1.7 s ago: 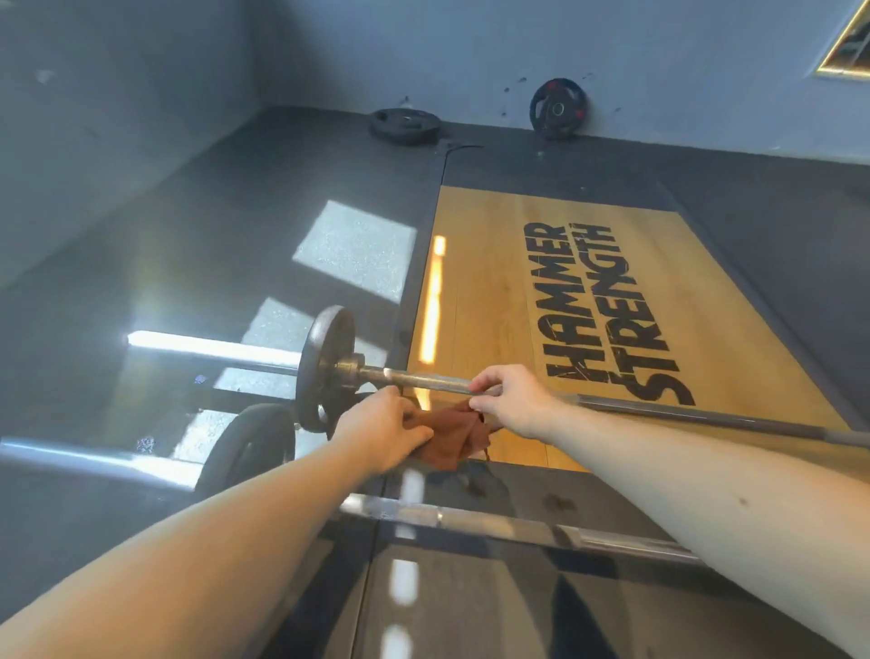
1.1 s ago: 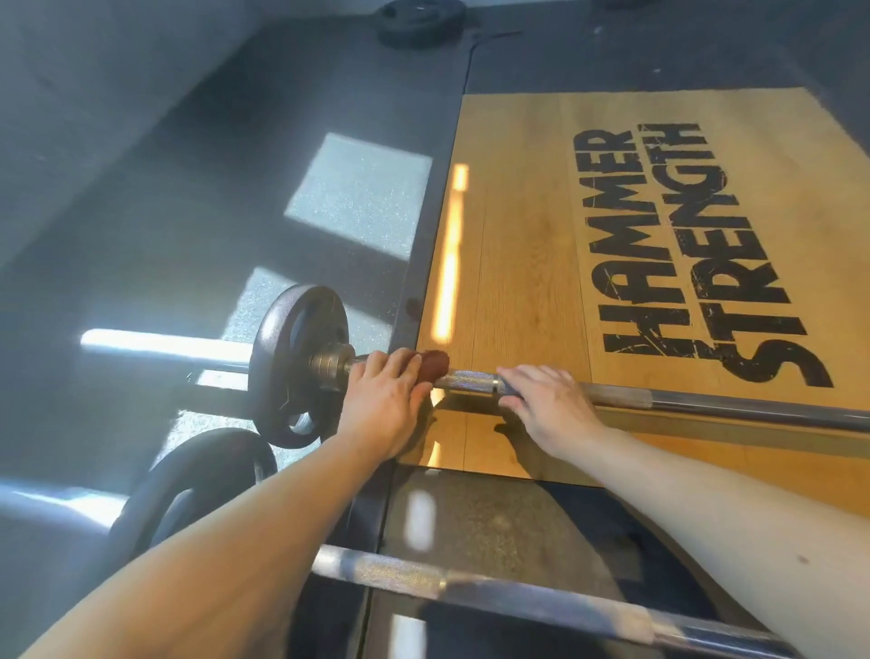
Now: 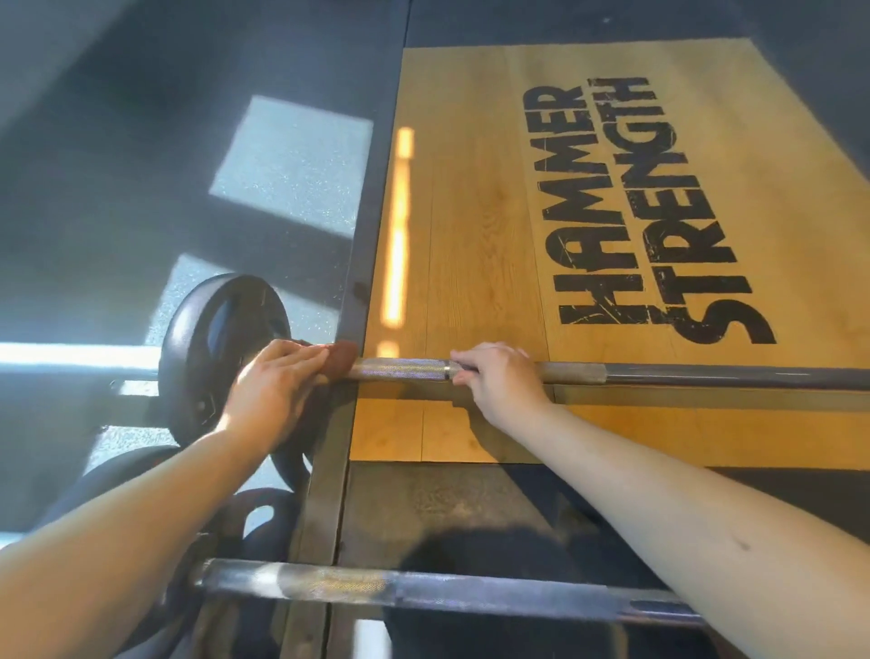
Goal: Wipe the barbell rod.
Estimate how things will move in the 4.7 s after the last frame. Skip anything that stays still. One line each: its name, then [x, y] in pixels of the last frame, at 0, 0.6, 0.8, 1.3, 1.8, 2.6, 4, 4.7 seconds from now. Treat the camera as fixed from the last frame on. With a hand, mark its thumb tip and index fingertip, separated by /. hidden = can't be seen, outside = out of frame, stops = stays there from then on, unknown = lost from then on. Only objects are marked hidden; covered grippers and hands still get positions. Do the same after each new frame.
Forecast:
reddish-brown cloth: [334, 360] [336, 359] [342, 358] [421, 361] [400, 358] [335, 354] stops
left hand: [311, 375]/[320, 354] [313, 378]/[320, 356] [327, 377]/[333, 354] [410, 381]/[411, 362] [391, 377]/[392, 361] [322, 370]/[319, 355] [334, 363]/[328, 347] [321, 372]/[319, 357]
right hand: [458, 367]/[452, 349] [454, 370]/[453, 347] [461, 372]/[460, 375] [463, 375]/[456, 347] [470, 367]/[456, 346] [469, 372]/[461, 356] [473, 366]/[462, 347] [482, 376]/[471, 352]

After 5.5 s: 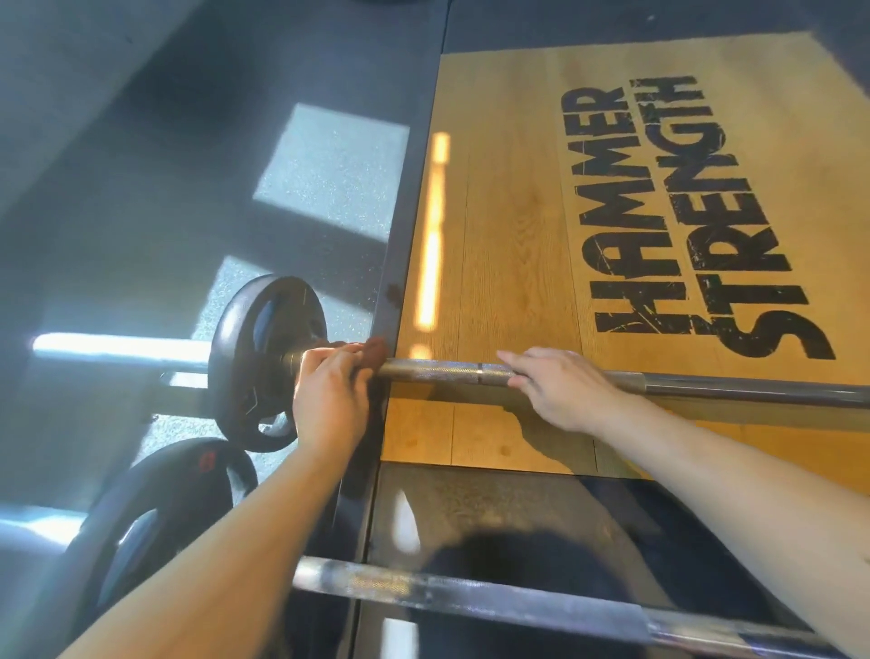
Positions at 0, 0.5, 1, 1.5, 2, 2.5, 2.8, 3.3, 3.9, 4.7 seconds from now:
reddish-brown cloth: [368, 355] [479, 367] [416, 357] [529, 370] [353, 410] hidden hidden hidden outside outside
left hand: [366, 372]/[362, 354] [472, 391]/[470, 379] [412, 375]/[412, 359] [516, 385]/[510, 373] [355, 367]/[329, 368] unknown
right hand: [512, 373]/[502, 346] [522, 387]/[518, 367] [536, 380]/[522, 339] [637, 410]/[613, 370] [482, 434]/[476, 363] unknown

